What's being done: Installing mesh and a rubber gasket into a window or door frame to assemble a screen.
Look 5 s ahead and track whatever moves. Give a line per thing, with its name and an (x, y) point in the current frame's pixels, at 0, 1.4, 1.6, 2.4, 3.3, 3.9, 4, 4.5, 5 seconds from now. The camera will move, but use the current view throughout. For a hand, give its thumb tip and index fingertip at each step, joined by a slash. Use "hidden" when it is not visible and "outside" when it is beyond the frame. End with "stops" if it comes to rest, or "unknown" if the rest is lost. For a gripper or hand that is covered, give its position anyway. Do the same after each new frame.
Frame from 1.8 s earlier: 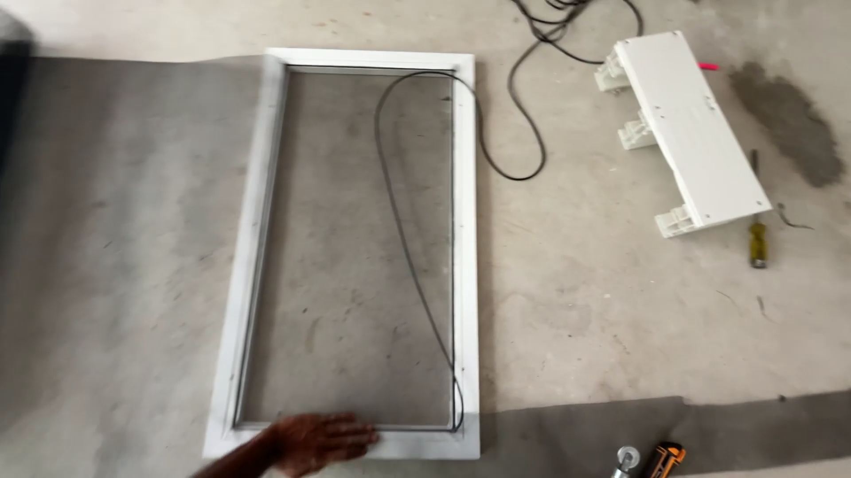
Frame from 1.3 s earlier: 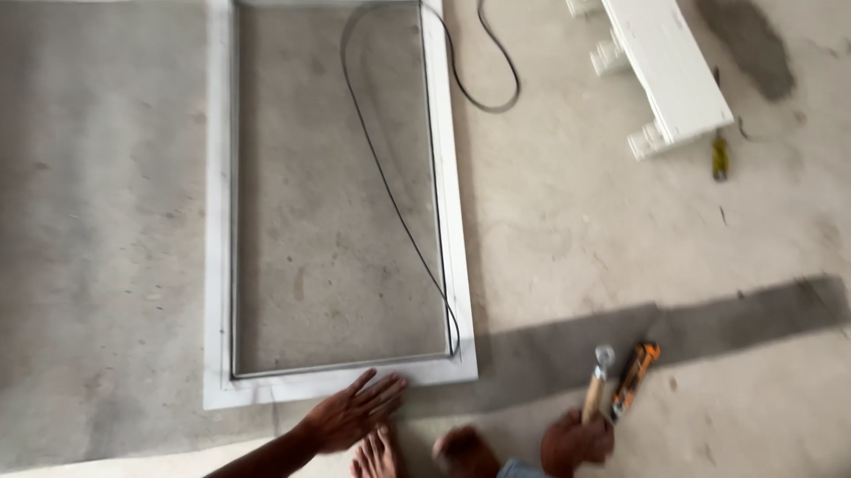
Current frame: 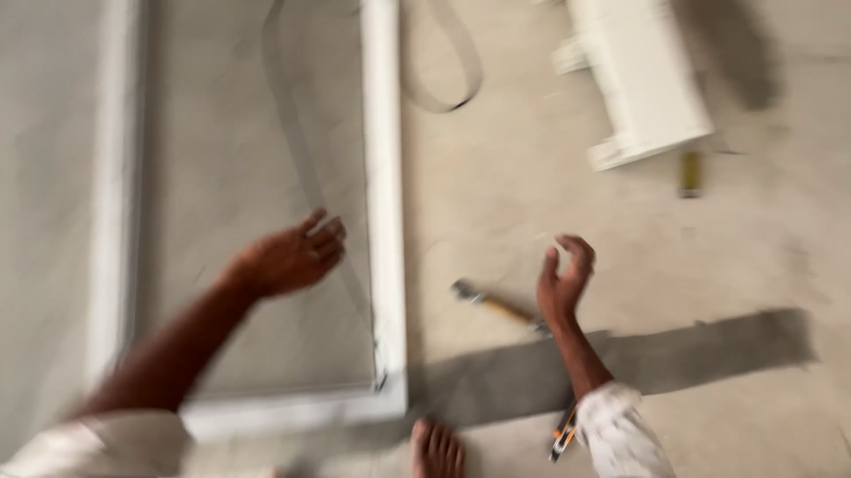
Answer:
pink-handled cutting pliers: hidden outside outside (254, 280) (299, 348) (398, 311) (421, 309) (414, 279) (408, 271)
black rubber gasket cord: (415, 86) (415, 86) (415, 86) (415, 86) (415, 86) (415, 86) (415, 86) (373, 209) (381, 210)
left hand: (317, 269)/(339, 252) (497, 167)/(486, 147) (508, 138)/(497, 118) (333, 285)/(356, 277) (230, 399)/(234, 395) (403, 345)/(392, 316) (431, 328)/(412, 287) (419, 327)/(417, 328) (436, 307)/(431, 311)
right hand: (552, 245)/(563, 236) outside outside (366, 322)/(360, 275) (471, 322)/(436, 323) (488, 374)/(503, 321) (498, 379)/(512, 328) (497, 380)/(496, 317) (499, 370)/(494, 310)

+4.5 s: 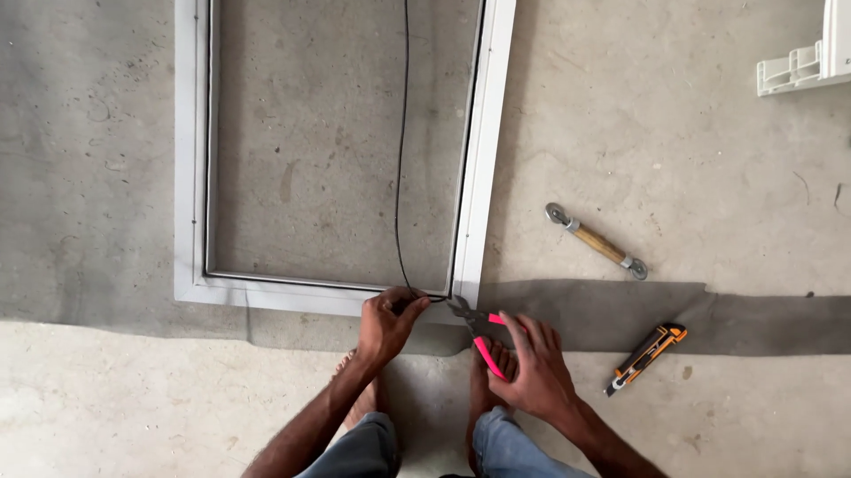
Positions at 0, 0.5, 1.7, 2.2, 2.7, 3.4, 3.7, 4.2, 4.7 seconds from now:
pink-handled cutting pliers: (481, 328) (483, 322) (498, 311) (483, 310) (482, 311) (486, 313) (486, 313) (486, 314) (516, 343)
black rubber gasket cord: (400, 159) (407, 163) (397, 191) (400, 184) (394, 184) (397, 188) (398, 188) (402, 184) (416, 177)
left hand: (426, 301)/(421, 298) (447, 284)/(439, 284) (445, 277)/(436, 282) (448, 275)/(439, 279) (447, 275)/(439, 282) (450, 277)/(441, 284) (450, 276)/(442, 283) (452, 273)/(443, 280) (459, 275)/(450, 282)
right hand: (493, 370)/(508, 311) (498, 361)/(508, 304) (515, 354)/(522, 292) (501, 349)/(506, 294) (498, 350)/(505, 298) (502, 348)/(508, 299) (503, 347)/(508, 299) (498, 348)/(506, 303) (512, 373)/(518, 333)

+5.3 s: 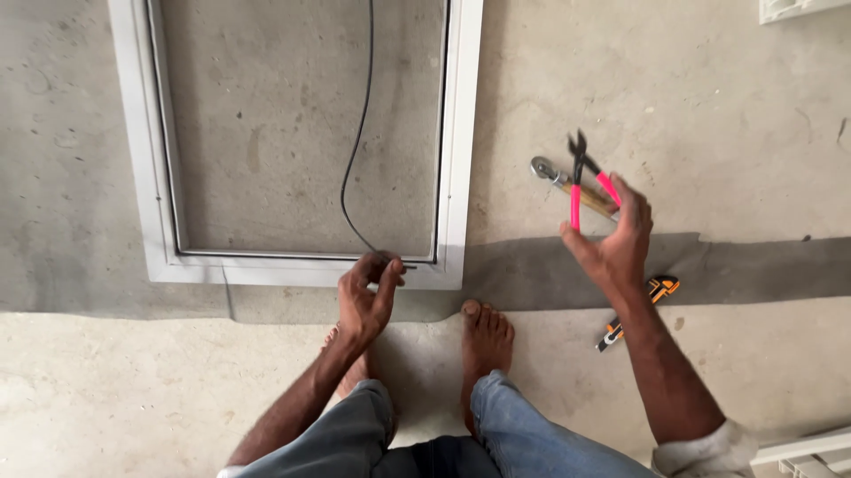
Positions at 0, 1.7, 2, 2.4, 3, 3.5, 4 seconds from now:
pink-handled cutting pliers: (585, 175) (631, 181) stops
wooden-handled spline roller: (586, 197) (586, 197) (586, 197) (586, 197) (586, 197) (530, 212) (612, 202)
black rubber gasket cord: (359, 133) outside outside outside outside stops
right hand: (565, 229)/(615, 176) (662, 169)/(646, 174) outside outside (585, 216)/(601, 201) (509, 205)/(523, 183) (594, 197)/(595, 185)

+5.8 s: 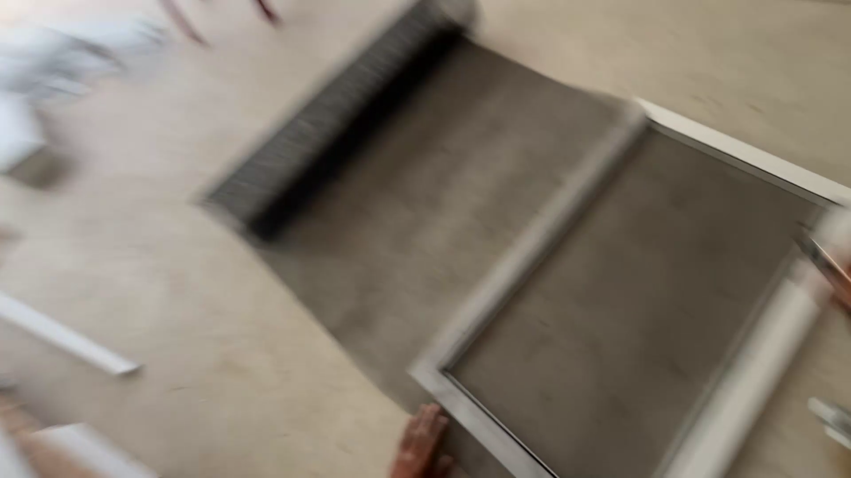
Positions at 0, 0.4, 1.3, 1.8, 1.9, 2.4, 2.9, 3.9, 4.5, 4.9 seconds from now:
orange and black utility knife: (827, 263) (590, 295) outside outside outside outside outside (463, 397) (461, 391) (455, 395)
left hand: (432, 447)/(443, 423) outside/(450, 464) (299, 444)/(310, 436) (339, 426)/(349, 419) (377, 410)/(382, 413) (415, 416)/(415, 418) (406, 396)/(404, 400) (399, 381)/(396, 389) (405, 384)/(401, 393) (400, 386)/(395, 397)
right hand: (805, 208)/(803, 215) (574, 265)/(570, 265) outside unknown

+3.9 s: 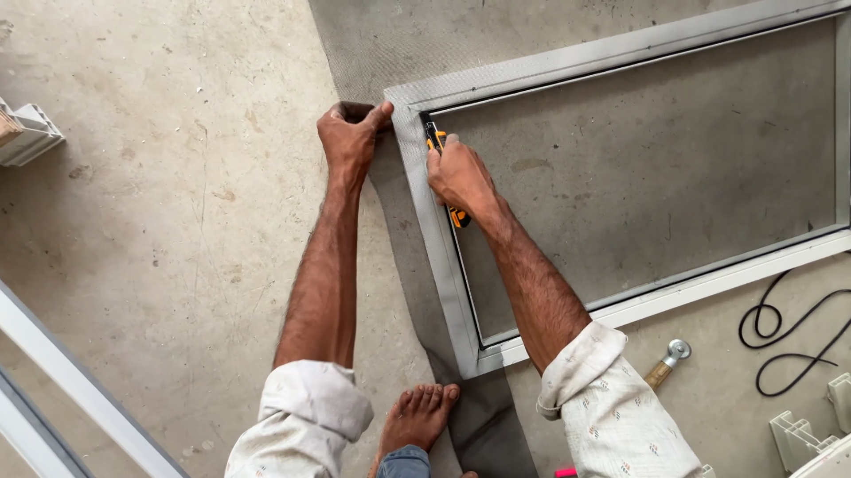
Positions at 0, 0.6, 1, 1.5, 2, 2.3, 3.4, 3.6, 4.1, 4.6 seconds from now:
right hand: (431, 148)/(441, 157) (433, 148)/(447, 153) (423, 148)/(443, 145) (426, 151)/(445, 145) (435, 156)/(454, 145) (433, 158)/(452, 144) (441, 166)/(457, 167) (434, 151)/(448, 157) (432, 154)/(450, 146) (438, 168)/(455, 158)

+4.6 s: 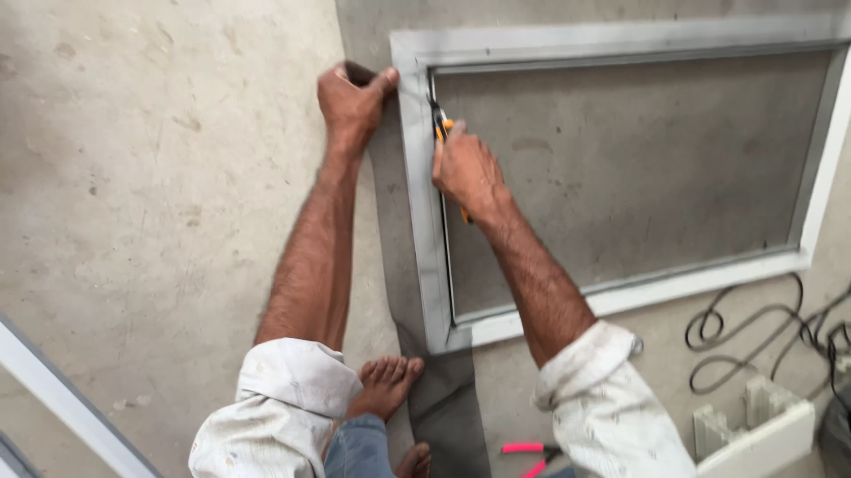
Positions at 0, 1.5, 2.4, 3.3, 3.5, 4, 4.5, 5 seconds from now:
orange and black utility knife: (451, 162) (448, 177) (452, 197) (458, 231) (460, 244) (459, 248) (459, 257) (461, 279)
left hand: (390, 78)/(373, 85) (390, 97)/(378, 99) (388, 93)/(376, 96) (387, 92)/(376, 95) (388, 94)/(376, 95) (419, 180)/(401, 176) (410, 173)/(399, 174) (410, 174)/(399, 176)
right hand: (439, 148)/(457, 140) (437, 157)/(451, 157) (439, 180)/(454, 178) (447, 216)/(460, 217) (450, 228)/(463, 230) (450, 232)/(463, 233) (449, 240)/(460, 240) (453, 267)/(464, 268)

